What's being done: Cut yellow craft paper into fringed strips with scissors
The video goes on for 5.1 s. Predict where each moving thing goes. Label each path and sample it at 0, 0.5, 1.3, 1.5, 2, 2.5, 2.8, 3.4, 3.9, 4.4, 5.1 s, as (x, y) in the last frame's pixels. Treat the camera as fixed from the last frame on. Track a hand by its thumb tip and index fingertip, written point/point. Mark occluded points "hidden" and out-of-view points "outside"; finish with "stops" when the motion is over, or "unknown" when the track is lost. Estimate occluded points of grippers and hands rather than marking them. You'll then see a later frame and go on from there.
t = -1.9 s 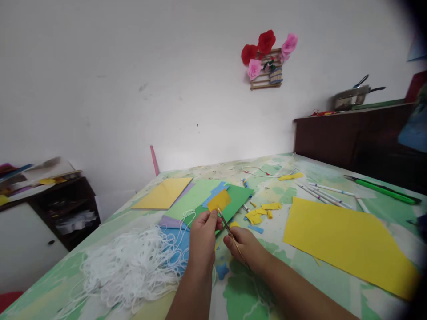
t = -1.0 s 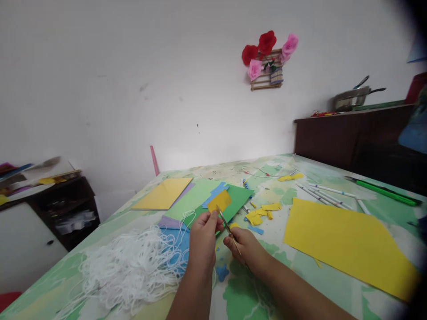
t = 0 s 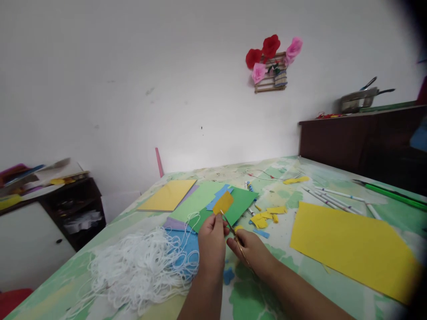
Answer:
gold-handled scissors: (235, 236) (235, 233) (234, 234) (235, 235) (235, 235) (235, 236) (236, 234) (235, 234) (234, 236) (234, 236) (259, 218)
small yellow paper strip: (223, 204) (210, 202) (217, 201) (222, 204) (225, 205) (228, 203) (229, 203) (229, 203) (228, 204) (223, 213) (233, 220)
left hand: (222, 213)/(226, 223) (215, 211)/(213, 216) (219, 212)/(219, 218) (223, 213)/(223, 221) (223, 215)/(223, 224) (224, 213)/(225, 218) (225, 212)/(227, 217) (227, 213)/(227, 219) (223, 213)/(224, 218) (222, 214)/(223, 217) (223, 220)/(223, 222)
right hand: (226, 239)/(236, 247) (227, 239)/(237, 246) (226, 241)/(237, 248) (227, 241)/(238, 248) (226, 241)/(237, 249) (227, 239)/(236, 247) (227, 239)/(237, 247) (226, 239)/(237, 247) (226, 241)/(235, 248) (226, 241)/(236, 248) (247, 214)/(247, 221)

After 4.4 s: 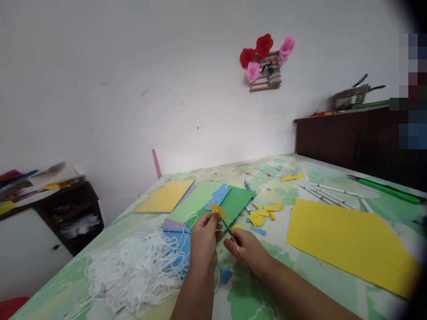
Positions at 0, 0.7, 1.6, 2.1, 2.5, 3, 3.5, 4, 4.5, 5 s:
gold-handled scissors: (231, 235) (255, 216) (253, 217) (253, 217) (250, 215) (255, 213) (254, 211) (233, 233) stops
small yellow paper strip: (220, 212) (230, 219) (226, 218) (228, 222) (230, 228) (234, 223) (226, 214) (204, 202) (214, 204) (219, 207)
left hand: (218, 213)/(219, 217) (220, 219)/(220, 221) (232, 216)/(230, 215) (217, 214)/(220, 215) (222, 219)/(222, 217) (227, 223)/(227, 217) (219, 214)/(219, 215) (204, 210)/(202, 212) (213, 211)/(210, 216) (216, 213)/(213, 219)
right hand: (223, 240)/(233, 246) (243, 213)/(244, 219) (238, 219)/(243, 224) (239, 219)/(244, 221) (240, 221)/(244, 222) (244, 217)/(249, 220) (245, 216)/(250, 223) (228, 239)/(240, 243) stops

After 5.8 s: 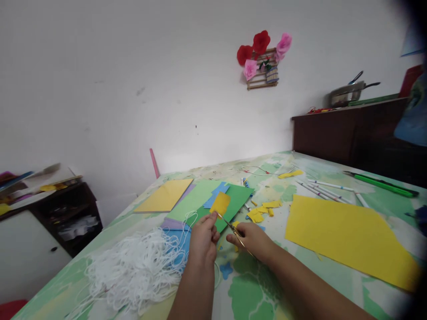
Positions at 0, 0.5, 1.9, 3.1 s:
gold-handled scissors: (234, 229) (234, 230) (234, 229) (256, 211)
small yellow paper strip: (220, 204) (219, 204) (214, 204) (239, 214)
left hand: (217, 210)/(214, 217) (216, 210)/(213, 217) (215, 210)/(211, 218) (240, 225)/(238, 228)
right hand: (227, 238)/(240, 242) (227, 237)/(239, 242) (227, 234)/(237, 240) (243, 215)/(245, 217)

